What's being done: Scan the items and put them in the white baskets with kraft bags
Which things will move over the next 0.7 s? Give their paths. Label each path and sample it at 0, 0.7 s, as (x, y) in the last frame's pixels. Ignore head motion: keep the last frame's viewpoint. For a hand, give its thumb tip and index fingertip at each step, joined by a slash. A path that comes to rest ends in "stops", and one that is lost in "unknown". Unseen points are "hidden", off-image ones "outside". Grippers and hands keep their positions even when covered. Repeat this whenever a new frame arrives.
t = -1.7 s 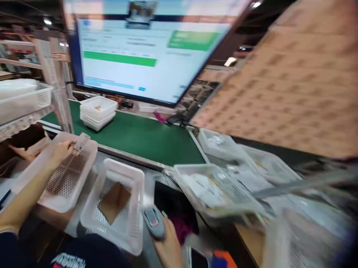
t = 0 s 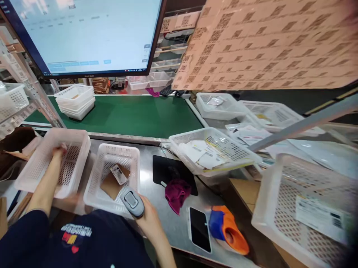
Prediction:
grey handheld barcode scanner: (133, 203) (133, 185)
right hand: (134, 211)/(130, 194) (135, 193)/(133, 173)

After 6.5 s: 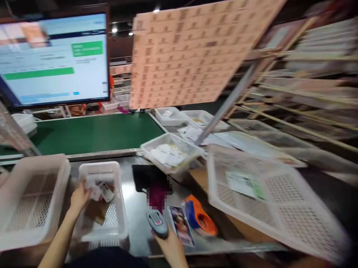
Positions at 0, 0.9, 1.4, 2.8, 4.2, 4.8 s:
smartphone in white case: (181, 226) (182, 227) (168, 217) (96, 193) (95, 192) (94, 192)

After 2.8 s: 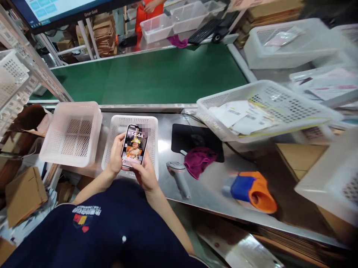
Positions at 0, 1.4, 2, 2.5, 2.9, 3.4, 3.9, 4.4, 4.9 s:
smartphone in white case: (134, 147) (132, 146) (130, 145) (130, 145) (132, 145) (132, 145) (126, 147) (122, 147) (121, 148)
left hand: (120, 140)/(127, 134) (119, 138)/(127, 135) (117, 137)/(126, 134) (117, 138)/(125, 135) (119, 138)/(127, 136) (120, 138)/(127, 136) (125, 136)/(120, 139) (121, 135)/(117, 140) (116, 133)/(115, 142)
right hand: (128, 161)/(134, 145) (134, 160)/(131, 152) (131, 159)/(129, 151) (135, 150)/(127, 147) (133, 158)/(131, 152) (132, 157)/(132, 152) (126, 157)/(126, 152) (125, 156)/(122, 152) (128, 154)/(123, 154)

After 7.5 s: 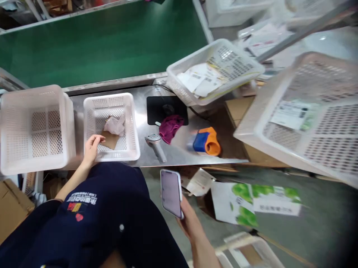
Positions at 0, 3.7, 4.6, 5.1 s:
grey handheld barcode scanner: (156, 145) hidden hidden (117, 138)
smartphone in white case: (172, 194) hidden hidden (175, 145)
flat brown kraft bag: hidden (34, 124) (104, 130) (104, 130)
clear packet with barcode label: hidden hidden (51, 120) (101, 122)
left hand: (100, 136)/(103, 139) (43, 133)/(43, 137) (41, 119)/(43, 119) (88, 118)/(90, 114)

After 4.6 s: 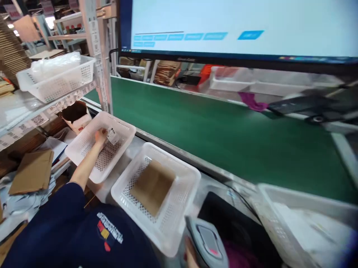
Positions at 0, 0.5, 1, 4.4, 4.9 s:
grey handheld barcode scanner: hidden (160, 202) (168, 230) hidden hidden
flat brown kraft bag: hidden hidden hidden (157, 169) (148, 188)
clear packet with barcode label: (112, 136) (148, 169) (150, 193) hidden hidden
clear packet with dark item: hidden (97, 149) (102, 143) hidden hidden
left hand: (108, 130)/(109, 131) (142, 158)/(145, 157) (102, 153)/(98, 146) (128, 145)/(127, 143) (116, 133)/(113, 134)

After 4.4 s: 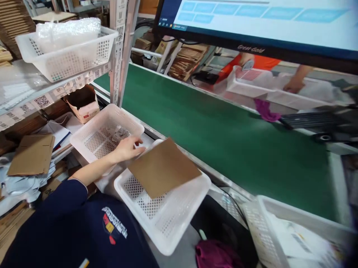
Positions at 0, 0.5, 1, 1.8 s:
grey handheld barcode scanner: hidden hidden (162, 200) (160, 214)
flat brown kraft bag: (164, 168) (152, 186) stops
small white-labelled packet: (119, 135) (119, 135) (122, 130) (163, 200)
left hand: (139, 141)/(138, 138) (123, 125)/(120, 125) (125, 118)/(121, 120) (132, 131)/(125, 126)

